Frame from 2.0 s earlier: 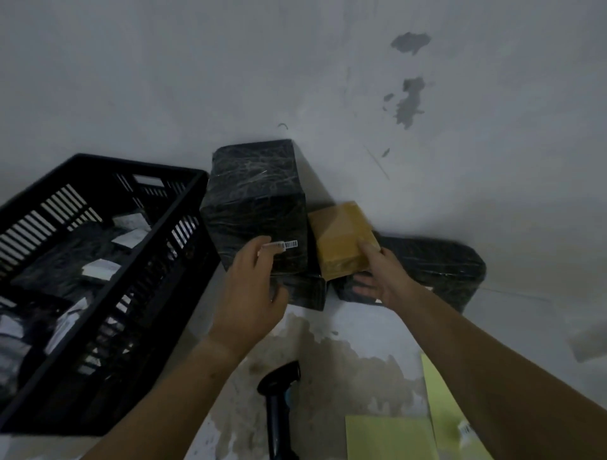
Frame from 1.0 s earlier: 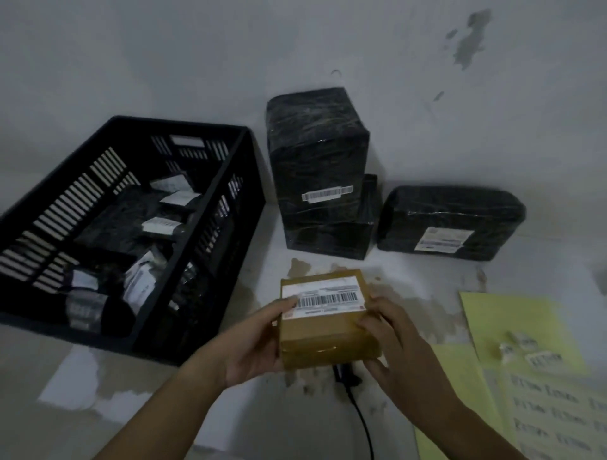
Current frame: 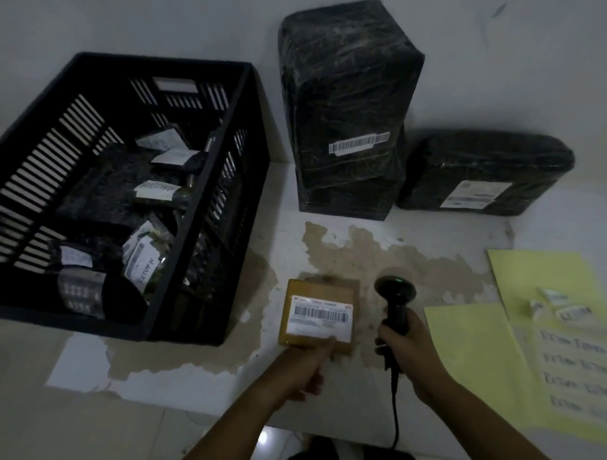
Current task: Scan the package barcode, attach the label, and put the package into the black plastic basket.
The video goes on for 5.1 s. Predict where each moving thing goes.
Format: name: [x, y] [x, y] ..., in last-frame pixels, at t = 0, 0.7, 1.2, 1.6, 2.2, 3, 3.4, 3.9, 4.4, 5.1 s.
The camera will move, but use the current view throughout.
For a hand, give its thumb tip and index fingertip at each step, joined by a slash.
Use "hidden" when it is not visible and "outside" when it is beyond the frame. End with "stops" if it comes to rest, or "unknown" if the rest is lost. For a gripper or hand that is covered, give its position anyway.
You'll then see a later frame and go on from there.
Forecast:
small brown cardboard box: [319, 316] [333, 296] [328, 273] [329, 276] [321, 288] [358, 317] [444, 332] [506, 324] [514, 319] [527, 301]
black handheld barcode scanner: [396, 308] [405, 299] [401, 370] [406, 374] [407, 296] [377, 273] [373, 285] stops
white handwritten RETURN label: [538, 309] [538, 309] [538, 309] [538, 309] [538, 309] [538, 309] [538, 309] [550, 317] [553, 308] outside
left hand: [332, 331]/[331, 356] [313, 300]/[302, 290] [308, 295]/[310, 273] [307, 298]/[309, 274] [302, 306]/[302, 284] [344, 332]/[342, 310] [431, 348]/[427, 328] [504, 344]/[479, 320] [512, 342]/[487, 317] [514, 321]/[499, 304]
right hand: [378, 328]/[381, 318] [386, 321]/[386, 302] [403, 401]/[370, 370] [411, 419]/[374, 385] [393, 318]/[397, 300] [386, 316]/[410, 278] [565, 332]/[566, 312] [540, 318]/[556, 317] [562, 312]/[563, 322] outside

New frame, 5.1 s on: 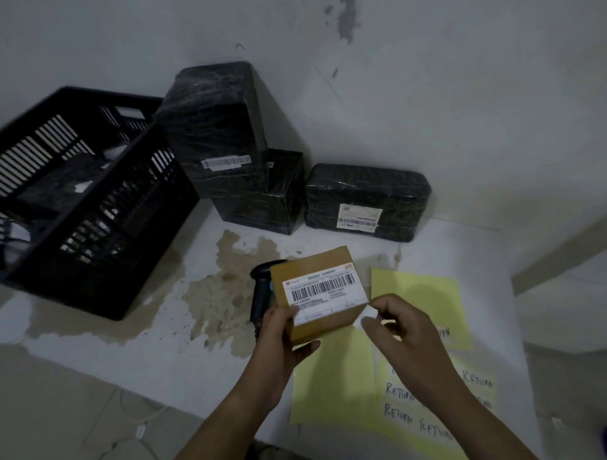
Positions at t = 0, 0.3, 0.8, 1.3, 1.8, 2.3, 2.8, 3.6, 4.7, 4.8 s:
small brown cardboard box: [320, 294] [320, 294] [318, 296] [317, 299] [322, 300] [325, 303] [326, 308] [328, 307] [321, 299] [313, 293]
white handwritten RETURN label: [366, 317] [342, 316] [326, 322] [323, 320] [327, 322] [331, 327] [338, 330] [337, 329] [328, 320] [319, 311]
left hand: [297, 306]/[304, 296] [297, 304]/[301, 295] [294, 303]/[295, 293] [293, 306]/[294, 294] [294, 308]/[299, 294] [297, 312]/[299, 297] [302, 316]/[301, 303] [320, 329]/[305, 301] [302, 310]/[300, 284] [275, 295]/[285, 273]
right hand: [359, 319]/[361, 323] [349, 320]/[349, 321] [336, 313]/[326, 316] [332, 314]/[317, 312] [336, 315]/[317, 312] [340, 319]/[318, 320] [338, 329]/[336, 298] [341, 317]/[361, 276] [345, 306]/[353, 269] [340, 300]/[351, 263]

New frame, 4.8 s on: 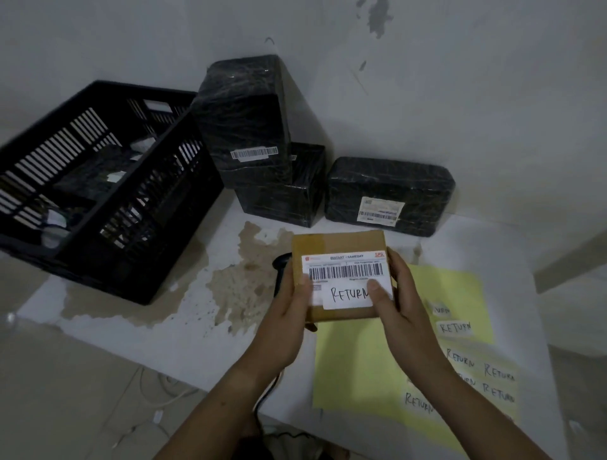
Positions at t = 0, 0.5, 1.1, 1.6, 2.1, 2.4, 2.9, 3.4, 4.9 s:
small brown cardboard box: [342, 276] [249, 240] [39, 149] [34, 193] [29, 212] [31, 212] [37, 218] [44, 217] [70, 220]
white handwritten RETURN label: [348, 294] [266, 260] [63, 176] [55, 212] [49, 240] [52, 238] [56, 243] hidden hidden
left hand: [307, 276]/[314, 257] [167, 246]/[181, 221] outside/[5, 233] [1, 219]/outside outside outside outside outside/[19, 217] [262, 280]/[273, 245]
right hand: [369, 283]/[380, 249] [282, 245]/[290, 219] [70, 164]/[96, 118] [52, 201]/[91, 185] [46, 224]/[62, 200] [63, 217]/[58, 191] [60, 222]/[78, 204] [64, 227]/[65, 188] [287, 308]/[299, 266]

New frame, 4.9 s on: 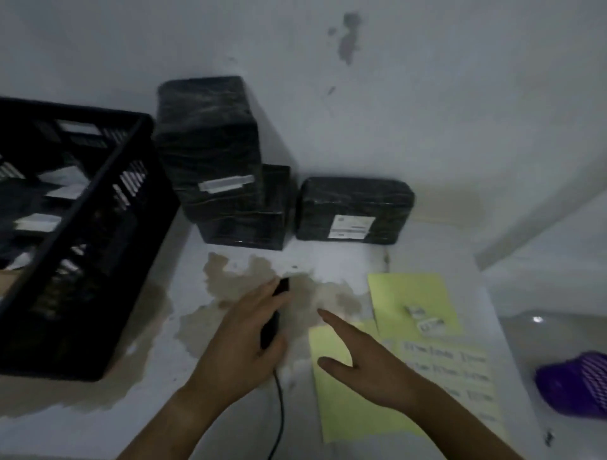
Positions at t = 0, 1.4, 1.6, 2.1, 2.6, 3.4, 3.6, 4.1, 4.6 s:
black handheld barcode scanner: [272, 322] [272, 322] [272, 322] [272, 322] [277, 319] [285, 313] [299, 318] [260, 365] [259, 369]
flat black wrapped package: [354, 211] [350, 222] [351, 226] [372, 223] [268, 273] [193, 306] [200, 305] [209, 308] [232, 311]
left hand: [287, 329]/[293, 288] [306, 275]/[305, 243] [303, 285]/[298, 253] [328, 276]/[301, 254] [195, 374]/[191, 328] [147, 328]/[120, 307] [149, 336]/[128, 306] [158, 359]/[137, 328] [183, 343]/[165, 318]
right hand: [318, 354]/[318, 304] [392, 239]/[400, 200] [390, 240]/[400, 205] [421, 262]/[415, 258] [258, 341]/[268, 326] [268, 332]/[288, 303] [279, 336]/[295, 312] [228, 392]/[229, 388] [238, 380]/[234, 380]

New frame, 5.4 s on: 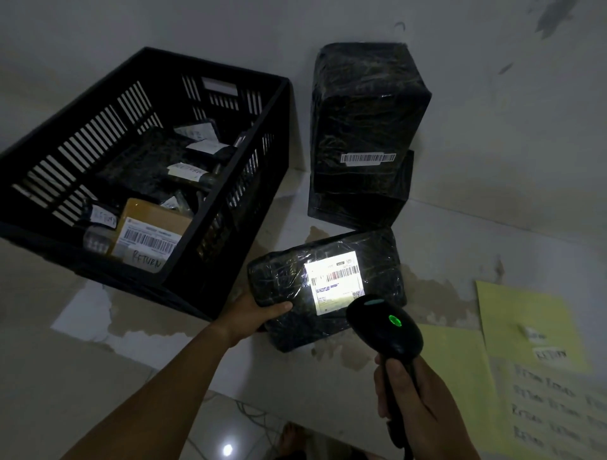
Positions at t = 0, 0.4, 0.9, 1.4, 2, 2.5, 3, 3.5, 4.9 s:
black handheld barcode scanner: [391, 350] [394, 359] [404, 350] [431, 293] [409, 297] [414, 304] stops
flat black wrapped package: [327, 287] [326, 286] [325, 289] [321, 304] [309, 310] [314, 306] stops
white handwritten RETURN label: [535, 335] [535, 335] [535, 335] [535, 335] [535, 335] [535, 335] [533, 332] [543, 342] [325, 305]
left hand: [293, 304]/[289, 282] [295, 303]/[288, 280] [291, 306]/[288, 287] [287, 321]/[268, 283] [277, 329]/[270, 312] [361, 352]/[361, 308] [450, 399]/[457, 368] [452, 398]/[458, 372] [305, 301]/[275, 273]
right hand: [390, 354]/[372, 367] [400, 380]/[380, 382] [397, 352]/[387, 370] [418, 309]/[431, 291] [404, 324]/[424, 299] [536, 360]/[544, 336] [540, 335]/[543, 326] [546, 340]/[547, 343] [322, 307]/[332, 307]

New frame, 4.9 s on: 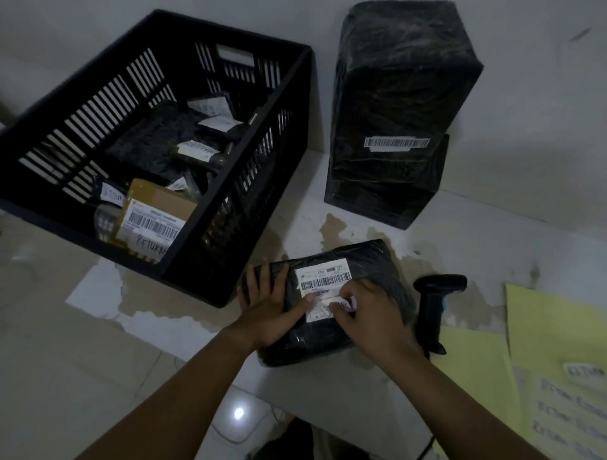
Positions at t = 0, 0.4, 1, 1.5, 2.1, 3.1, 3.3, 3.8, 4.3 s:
flat black wrapped package: [328, 301] [328, 301] [328, 301] [328, 301] [328, 301] [328, 301] [325, 302] [354, 284] [300, 182]
white handwritten RETURN label: [336, 303] [340, 303] [340, 306] [331, 309] [332, 309] [332, 308] [335, 308] [360, 298] [316, 205]
left hand: [314, 298]/[285, 263] [324, 302]/[287, 264] [324, 309]/[284, 263] [326, 311]/[285, 262] [324, 306]/[287, 262] [319, 301]/[287, 263] [303, 297]/[274, 262] [281, 290]/[273, 259] [106, 183]/[113, 157]
right hand: [332, 305]/[343, 305] [336, 303]/[346, 306] [332, 307]/[343, 304] [343, 292]/[376, 258] [341, 297]/[373, 261] [345, 294]/[372, 259] [349, 296]/[387, 259] [400, 293]/[419, 267] [365, 207]/[390, 183]

